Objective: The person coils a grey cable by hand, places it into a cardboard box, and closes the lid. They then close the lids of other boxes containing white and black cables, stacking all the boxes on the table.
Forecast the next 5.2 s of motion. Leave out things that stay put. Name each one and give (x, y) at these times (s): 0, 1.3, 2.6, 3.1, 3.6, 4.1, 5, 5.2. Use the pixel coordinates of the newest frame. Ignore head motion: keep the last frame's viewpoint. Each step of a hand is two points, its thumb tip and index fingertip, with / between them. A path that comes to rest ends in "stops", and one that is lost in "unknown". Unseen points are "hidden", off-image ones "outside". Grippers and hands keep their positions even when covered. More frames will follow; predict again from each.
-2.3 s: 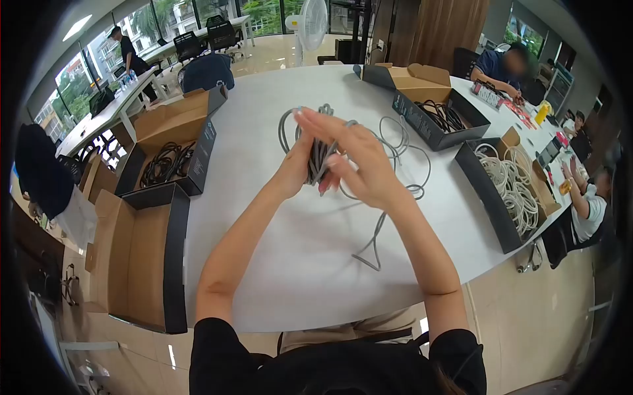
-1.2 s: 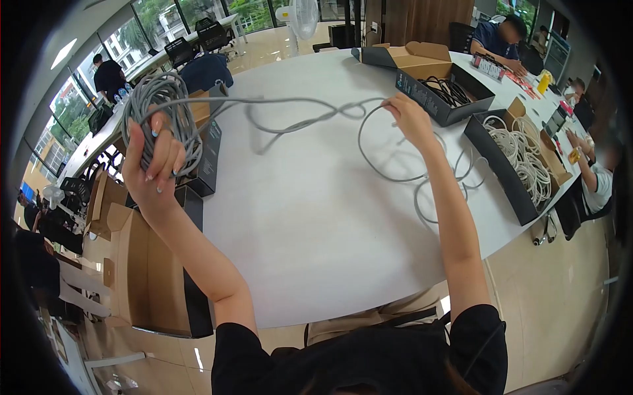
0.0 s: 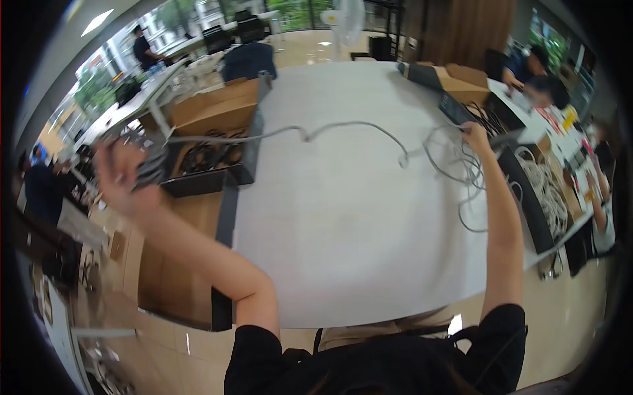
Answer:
long grey network cable: (143, 158) (397, 148) (120, 189) (180, 117) (348, 105) (398, 180) (411, 170) (405, 156)
short grey network cable: (467, 188) (524, 186) (480, 194) (525, 186) stops
left hand: (99, 150)/(109, 145) (392, 156)/(400, 190) (63, 247)/(84, 259) (111, 120)/(120, 114) (269, 95)/(306, 141) (352, 212)/(378, 240) (363, 209)/(366, 232) (352, 220)/(361, 234)
right hand: (465, 135)/(462, 126) (444, 105)/(434, 111) (451, 125)/(454, 134) (422, 112)/(421, 104) (368, 199)/(354, 183) (453, 104)/(429, 106) (425, 180)/(401, 113) (411, 156)/(405, 121)

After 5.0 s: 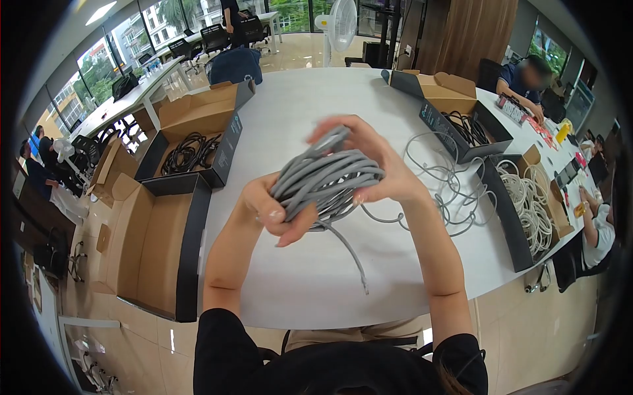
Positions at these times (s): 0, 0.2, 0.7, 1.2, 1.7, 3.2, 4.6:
long grey network cable: (324, 183) (320, 169) (350, 183) (347, 173) (355, 169) (370, 162) (221, 86)
short grey network cable: (459, 202) (459, 202) (459, 202) (459, 202) (459, 202) (459, 202) (413, 216)
left hand: (263, 219)/(278, 239) (250, 228)/(268, 241) (333, 224)/(352, 135) (341, 178)/(351, 122) (356, 155)/(355, 125) (351, 166)/(362, 147) (195, 90)/(201, 78)
right hand: (342, 193)/(324, 125) (336, 167)/(331, 132) (355, 170)/(354, 142) (401, 180)/(395, 163) (407, 118)/(401, 119) (378, 143)/(366, 110) (395, 138)/(398, 124)

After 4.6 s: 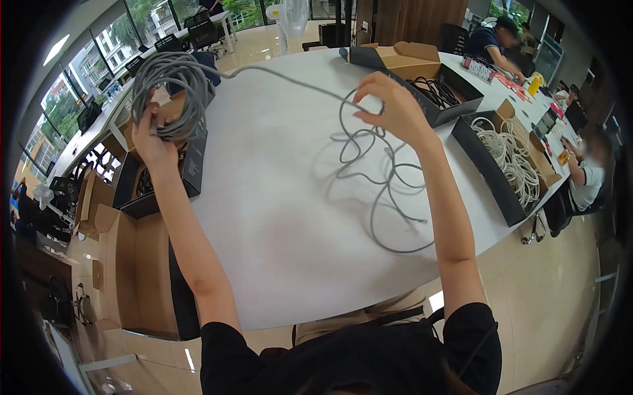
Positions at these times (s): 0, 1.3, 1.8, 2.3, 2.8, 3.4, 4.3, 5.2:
long grey network cable: (172, 95) (71, 210) (71, 204) (68, 216) (66, 217) (181, 84) (270, 96) (333, 102)
short grey network cable: (391, 188) (404, 131) (379, 141) (410, 154) (427, 197) (444, 174) stops
left hand: (150, 105)/(154, 92) (81, 215)/(76, 210) (78, 215)/(75, 212) (77, 210)/(79, 210) (79, 210)/(76, 208) (158, 102)/(158, 94) (237, 98)/(241, 85) (350, 150)/(329, 111)
right hand: (358, 112)/(359, 97) (406, 118)/(405, 111) (287, 156)/(268, 143) (397, 89)/(399, 92) (478, 99)/(471, 102) (392, 79)/(390, 63) (371, 66)/(374, 89) (358, 78)/(354, 78)

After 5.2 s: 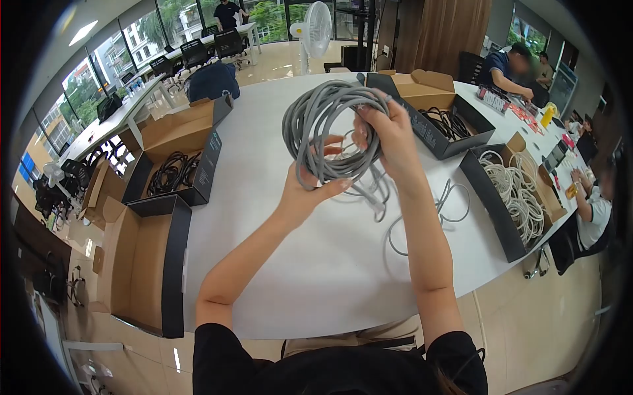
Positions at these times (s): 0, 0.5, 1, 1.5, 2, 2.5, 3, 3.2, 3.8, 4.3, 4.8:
long grey network cable: (334, 133) (316, 168) (304, 159) (261, 118) (145, 121) (142, 122) (283, 146) (311, 145) (321, 218) (284, 179) (266, 141)
left hand: (346, 181)/(331, 141) (310, 158)/(313, 136) (269, 123)/(287, 114) (205, 121)/(227, 119) (118, 143)/(130, 140) (100, 143)/(121, 136) (236, 145)/(255, 99) (259, 155)/(284, 113) (326, 241)/(337, 205) (250, 186)/(268, 165) (226, 127)/(248, 121)
right hand: (360, 112)/(357, 111) (326, 154)/(328, 138) (343, 127)/(337, 113) (319, 129)/(312, 115) (321, 144)/(334, 150) (338, 120)/(341, 122) (310, 178)/(303, 117) (329, 152)/(327, 127) (338, 231)/(339, 185) (340, 153)/(340, 174) (344, 114)/(336, 127)

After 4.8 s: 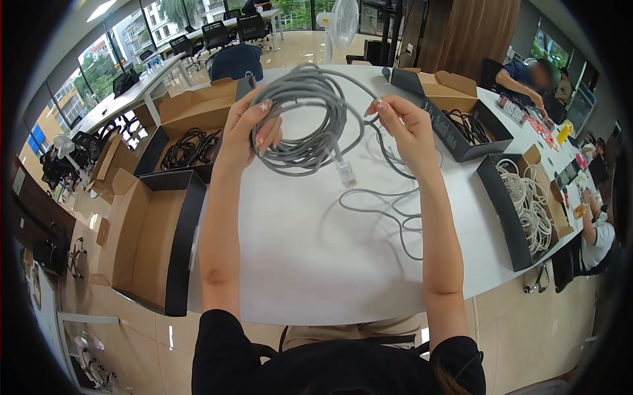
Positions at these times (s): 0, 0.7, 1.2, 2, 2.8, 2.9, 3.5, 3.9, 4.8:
long grey network cable: (301, 120) (347, 115) (344, 162) (256, 95) (101, 121) (92, 136) (75, 180) (99, 131) (91, 131)
short grey network cable: (396, 212) (396, 212) (396, 212) (396, 212) (405, 159) (414, 169) (431, 163) (395, 193) (355, 203)
left hand: (262, 102)/(284, 99) (308, 111)/(329, 109) (349, 188)/(357, 117) (221, 88)/(226, 84) (91, 146)/(89, 137) (84, 159)/(81, 151) (65, 197)/(63, 191) (80, 156)/(82, 140) (80, 156)/(83, 137)
right hand: (381, 103)/(371, 116) (366, 116)/(377, 83) (354, 166)/(348, 128) (407, 145)/(400, 122) (373, 143)/(374, 141) (396, 138)/(399, 137) (428, 148)/(435, 148) (393, 147)/(386, 135) (295, 165)/(283, 162)

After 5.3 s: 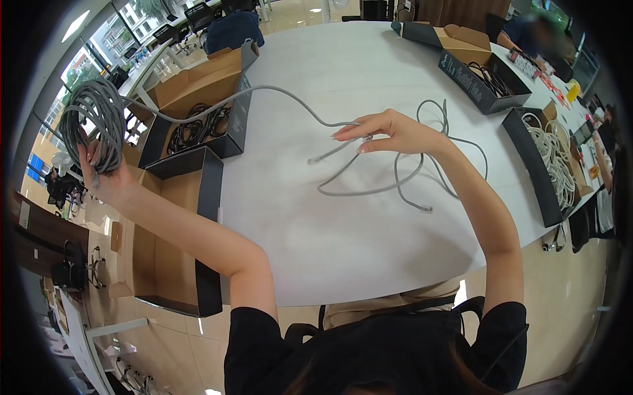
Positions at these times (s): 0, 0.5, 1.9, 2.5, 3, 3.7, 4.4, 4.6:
long grey network cable: (95, 126) (92, 125) (84, 109) (209, 42) (444, 64) (480, 140) (471, 84) (411, 48)
short grey network cable: (420, 163) (415, 155) (442, 138) (488, 140) stops
left hand: (81, 152)/(83, 134) (78, 153)/(78, 132) (82, 138)/(80, 125) (159, 49)/(161, 40) (425, 53)/(401, 12) (467, 144)/(470, 91) (411, 86)/(371, 16) (349, 34)/(351, 19)
right hand: (364, 153)/(341, 139) (373, 115)/(356, 106) (429, 108)/(422, 109) (516, 41)/(494, 41) unknown

